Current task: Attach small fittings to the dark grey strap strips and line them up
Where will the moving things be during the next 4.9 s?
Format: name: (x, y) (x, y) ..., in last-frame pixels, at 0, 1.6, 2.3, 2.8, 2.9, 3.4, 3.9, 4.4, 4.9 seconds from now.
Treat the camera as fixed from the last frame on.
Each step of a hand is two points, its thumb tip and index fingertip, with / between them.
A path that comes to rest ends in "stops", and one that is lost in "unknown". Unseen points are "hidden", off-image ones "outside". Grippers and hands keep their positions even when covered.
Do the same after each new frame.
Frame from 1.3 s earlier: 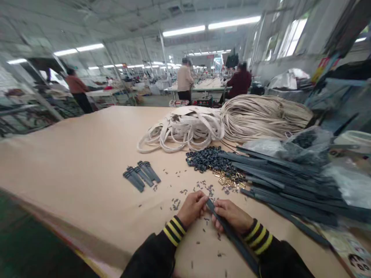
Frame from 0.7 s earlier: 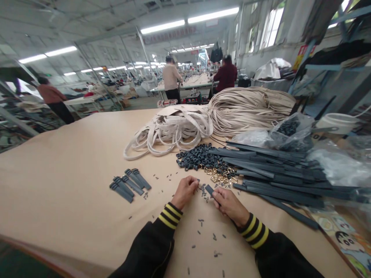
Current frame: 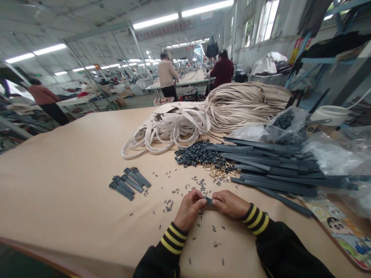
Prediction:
dark grey strap strip: (210, 202) (201, 193) (223, 171) (223, 176) (222, 177) (215, 184) (215, 184) (209, 194) (208, 196)
gold metal buckle: hidden hidden (214, 169) (207, 173) (207, 179) (209, 194) (210, 197) (206, 202) (202, 198)
left hand: (207, 200)/(203, 200) (204, 193)/(204, 198) (215, 175)/(217, 175) (208, 175)/(209, 178) (206, 178)/(207, 182) (212, 196)/(213, 198) (207, 195)/(206, 196) (209, 197)/(208, 200) (208, 199)/(206, 199)
right hand: (214, 201)/(219, 209) (206, 195)/(205, 198) (225, 177)/(224, 179) (220, 181)/(224, 184) (218, 183)/(221, 186) (213, 192)/(214, 194) (214, 192)/(217, 194) (207, 204)/(209, 207) (206, 205)/(208, 211)

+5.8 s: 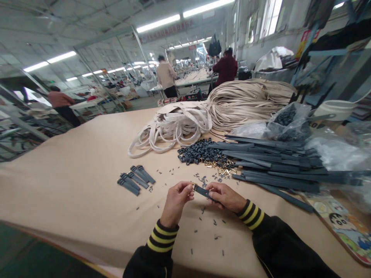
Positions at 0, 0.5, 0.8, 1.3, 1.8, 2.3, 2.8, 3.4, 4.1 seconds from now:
dark grey strap strip: (204, 193) (202, 193) (199, 192) (200, 193) (200, 193) (200, 195) (206, 207) (210, 208) (209, 200)
gold metal buckle: (194, 186) (208, 198) (204, 197) (206, 196) (206, 194) (206, 195) (205, 197) (207, 196) (207, 194)
left hand: (194, 186)/(194, 186) (207, 196)/(205, 194) (205, 194)/(201, 193) (201, 193)/(204, 195) (205, 194)/(204, 196) (205, 196)/(204, 196) (204, 199)/(205, 196) (206, 202)/(202, 203) (208, 197)/(205, 200)
right hand: (208, 194)/(206, 194) (207, 196)/(208, 194) (206, 197)/(205, 198) (207, 195)/(208, 197) (207, 196)/(210, 193) (207, 197)/(210, 195) (206, 201)/(209, 201) (212, 208)/(213, 211) (212, 202)/(214, 205)

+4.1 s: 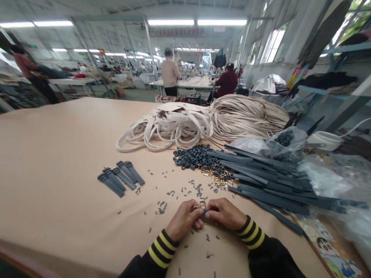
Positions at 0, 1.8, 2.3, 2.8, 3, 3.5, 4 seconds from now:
dark grey strap strip: (205, 212) hidden hidden (217, 206) (206, 212) (204, 219) (205, 219)

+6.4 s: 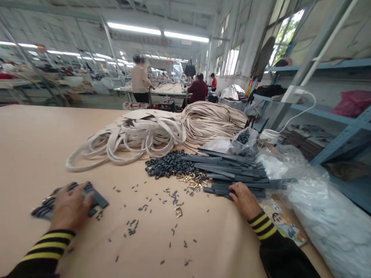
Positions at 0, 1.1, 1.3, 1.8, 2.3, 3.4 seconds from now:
dark grey strap strip: (229, 194) (179, 218) (183, 220) (192, 224) (182, 215) (180, 218)
right hand: (233, 192)/(231, 190) (181, 221)/(182, 223) (182, 219)/(181, 222) (185, 219)/(180, 223) (188, 219)/(185, 222) (180, 223)/(182, 223)

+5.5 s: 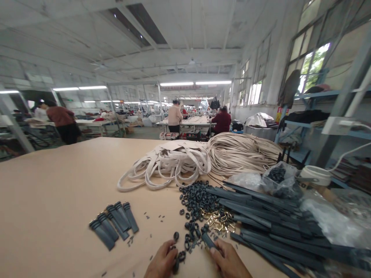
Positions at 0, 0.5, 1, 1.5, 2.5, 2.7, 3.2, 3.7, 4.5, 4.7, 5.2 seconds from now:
dark grey strap strip: (210, 242) (206, 252) (204, 257) (205, 267) (203, 266) (206, 275) (206, 275) (223, 241) (215, 253) (214, 259) (207, 251)
dark grey keeper loop: (173, 248) (180, 242) (194, 251) (202, 267) (198, 262) (205, 275) hidden hidden hidden hidden hidden
gold metal buckle: hidden hidden hidden (213, 249) (213, 249) (213, 249) (213, 249) (214, 244) (206, 246) (205, 249) (212, 259)
left hand: (174, 258)/(180, 254) (179, 235)/(182, 238) (196, 244)/(195, 253) (200, 259)/(199, 258) (197, 258)/(195, 266) (205, 273)/outside (197, 264)/outside (218, 250)/(220, 254) (207, 241)/(205, 243) (207, 245)/(204, 246) (213, 253)/(209, 253)
right hand: (210, 250)/(212, 256) (208, 261)/(212, 270) (209, 262)/(212, 275) (209, 268)/outside (206, 270)/outside outside outside (227, 250)/(227, 257) (219, 260)/(214, 262) (218, 265)/(215, 270) (213, 260)/(212, 254)

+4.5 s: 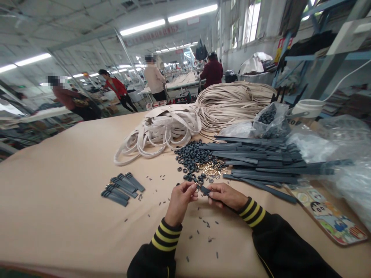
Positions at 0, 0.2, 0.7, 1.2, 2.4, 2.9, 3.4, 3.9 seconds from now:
dark grey strap strip: (206, 192) (205, 195) (199, 192) (198, 193) (196, 200) (196, 202) (203, 212) (203, 211)
gold metal buckle: (198, 188) (197, 190) (204, 195) (202, 198) (203, 203) (202, 203) (203, 207) (193, 209)
left hand: (198, 185)/(197, 187) (197, 188)/(197, 189) (204, 192)/(202, 192) (200, 194)/(203, 194) (201, 200)/(200, 201) (200, 201)/(201, 202) (200, 211)/(202, 206) (197, 209)/(194, 213)
right hand: (209, 195)/(206, 197) (208, 198)/(207, 202) (205, 196)/(203, 192) (205, 199)/(205, 200) (204, 204)/(207, 200) (203, 203)/(208, 200) (204, 210)/(207, 204) (207, 214)/(210, 216)

